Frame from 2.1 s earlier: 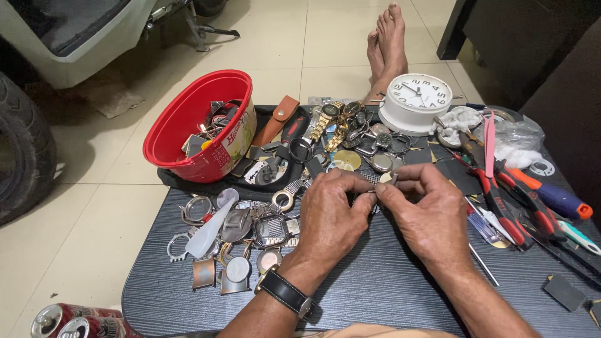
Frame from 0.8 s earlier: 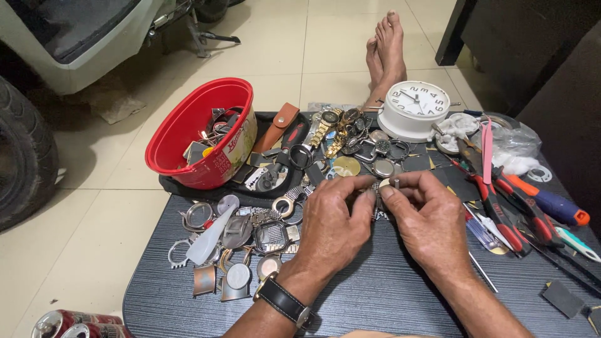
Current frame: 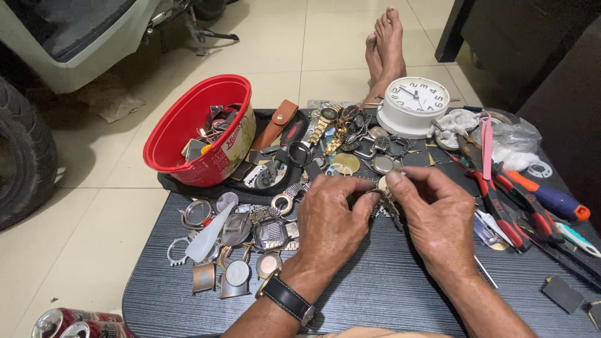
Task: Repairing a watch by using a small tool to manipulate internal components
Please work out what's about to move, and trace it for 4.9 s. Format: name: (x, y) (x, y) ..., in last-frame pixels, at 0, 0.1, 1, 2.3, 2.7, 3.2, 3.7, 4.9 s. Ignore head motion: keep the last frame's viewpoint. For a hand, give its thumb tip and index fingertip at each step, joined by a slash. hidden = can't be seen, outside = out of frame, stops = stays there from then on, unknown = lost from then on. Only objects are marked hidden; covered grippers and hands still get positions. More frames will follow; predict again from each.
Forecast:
silver metal-band wristwatch: (384, 191) (387, 192) (378, 188) (378, 188) (373, 186) (373, 186) (373, 187) (378, 191)
right hand: (391, 181)/(393, 177) (396, 178)/(398, 176) (392, 181)/(396, 175) (386, 181)/(393, 181) (378, 184)/(385, 184) (382, 181)/(389, 184) (380, 181)/(384, 189) (387, 179)/(388, 189)

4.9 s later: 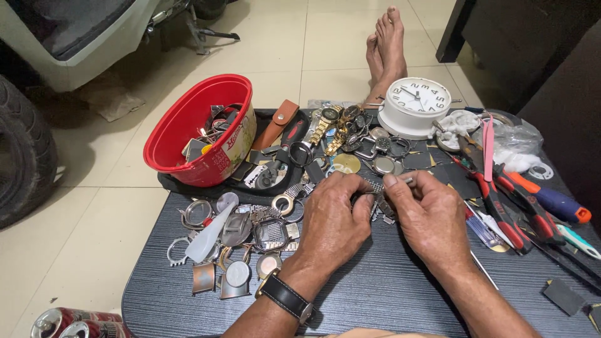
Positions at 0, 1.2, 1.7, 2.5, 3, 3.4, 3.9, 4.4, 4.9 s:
right hand: (388, 180)/(389, 190) (394, 181)/(392, 189) (393, 180)/(392, 189) (388, 182)/(390, 192) (385, 182)/(390, 191) (385, 181)/(390, 191) (392, 197)/(399, 172) (392, 206)/(397, 179) (393, 204)/(399, 176)

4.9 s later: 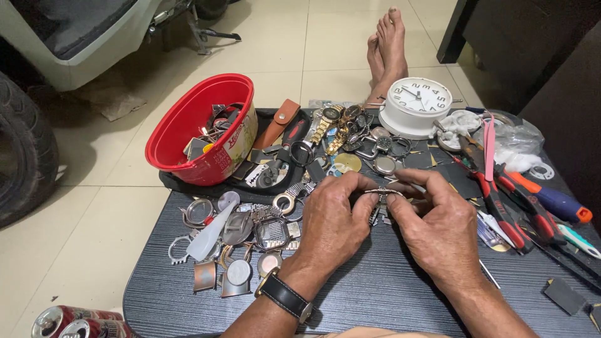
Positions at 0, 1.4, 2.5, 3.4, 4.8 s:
left hand: (372, 199)/(371, 193) (375, 200)/(376, 194) (377, 203)/(378, 201) (380, 201)/(379, 200) (383, 211)/(395, 196)
right hand: (393, 204)/(399, 176) (392, 203)/(398, 177) (400, 187)/(394, 190) (394, 187)/(394, 196) (404, 188)/(400, 194)

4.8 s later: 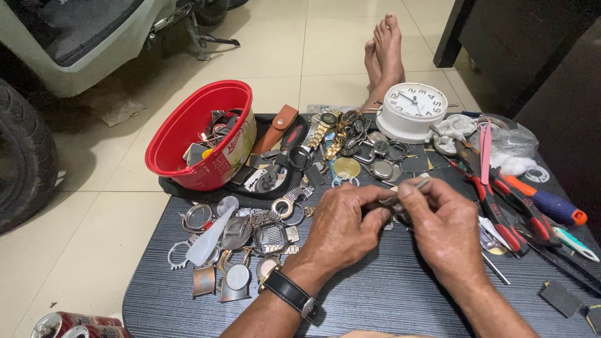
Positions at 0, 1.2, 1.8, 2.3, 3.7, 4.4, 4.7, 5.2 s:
silver metal-band wristwatch: (391, 202) (395, 200) (390, 198) (388, 203) (386, 205) (375, 201) (372, 195) (377, 198)
small thin metal tool: (417, 186) (428, 186) (415, 184) (415, 185) (412, 187) (392, 198) (392, 197) (409, 187)
left hand: (382, 215)/(394, 199) (381, 205)/(383, 207) (378, 208)/(380, 206) (367, 197)/(368, 185) (371, 204)/(372, 183) (363, 204)/(366, 199) (360, 206)/(362, 182) (361, 210)/(362, 179)
right hand: (403, 192)/(399, 197) (411, 188)/(405, 192) (401, 193)/(401, 183) (401, 192)/(396, 187) (397, 194)/(391, 188) (380, 210)/(380, 190) (376, 212)/(383, 188) (396, 195)/(391, 190)

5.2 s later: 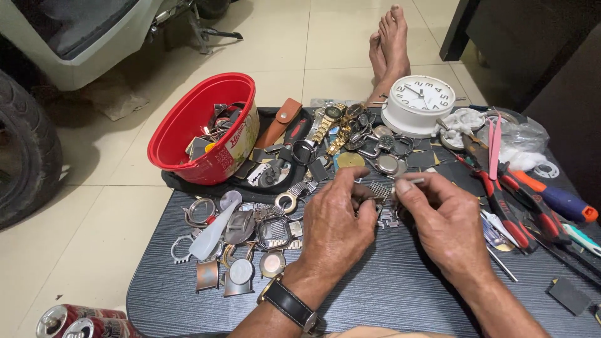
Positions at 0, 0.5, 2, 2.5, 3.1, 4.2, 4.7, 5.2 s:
small thin metal tool: (414, 181) (408, 184) (416, 183) (414, 184) (413, 184) (416, 184) (415, 183) (405, 191)
left hand: (365, 205)/(366, 172) (366, 205)/(367, 172) (372, 201)/(373, 201) stops
right hand: (401, 189)/(395, 185) (395, 190)/(390, 201) (401, 189)/(396, 183) (397, 185)/(392, 195) (396, 187)/(393, 194) (399, 185)/(398, 196) (398, 184)/(397, 197) (390, 198)/(392, 196)

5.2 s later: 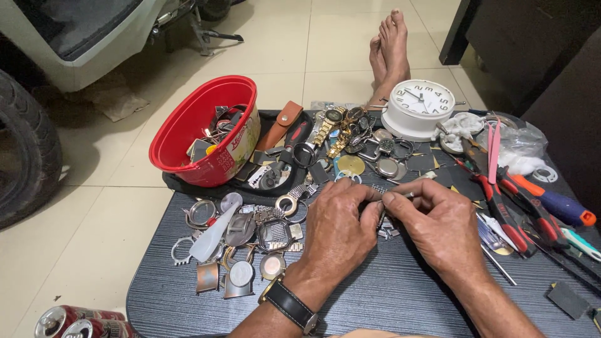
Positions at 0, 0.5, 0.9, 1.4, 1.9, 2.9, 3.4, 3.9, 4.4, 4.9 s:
right hand: (389, 203)/(391, 201) (393, 206)/(394, 203) (401, 202)/(396, 194) (397, 213)/(391, 194) (399, 198)/(396, 201) (396, 199)/(392, 203) (396, 199)/(394, 202) (392, 203)/(393, 207) stops

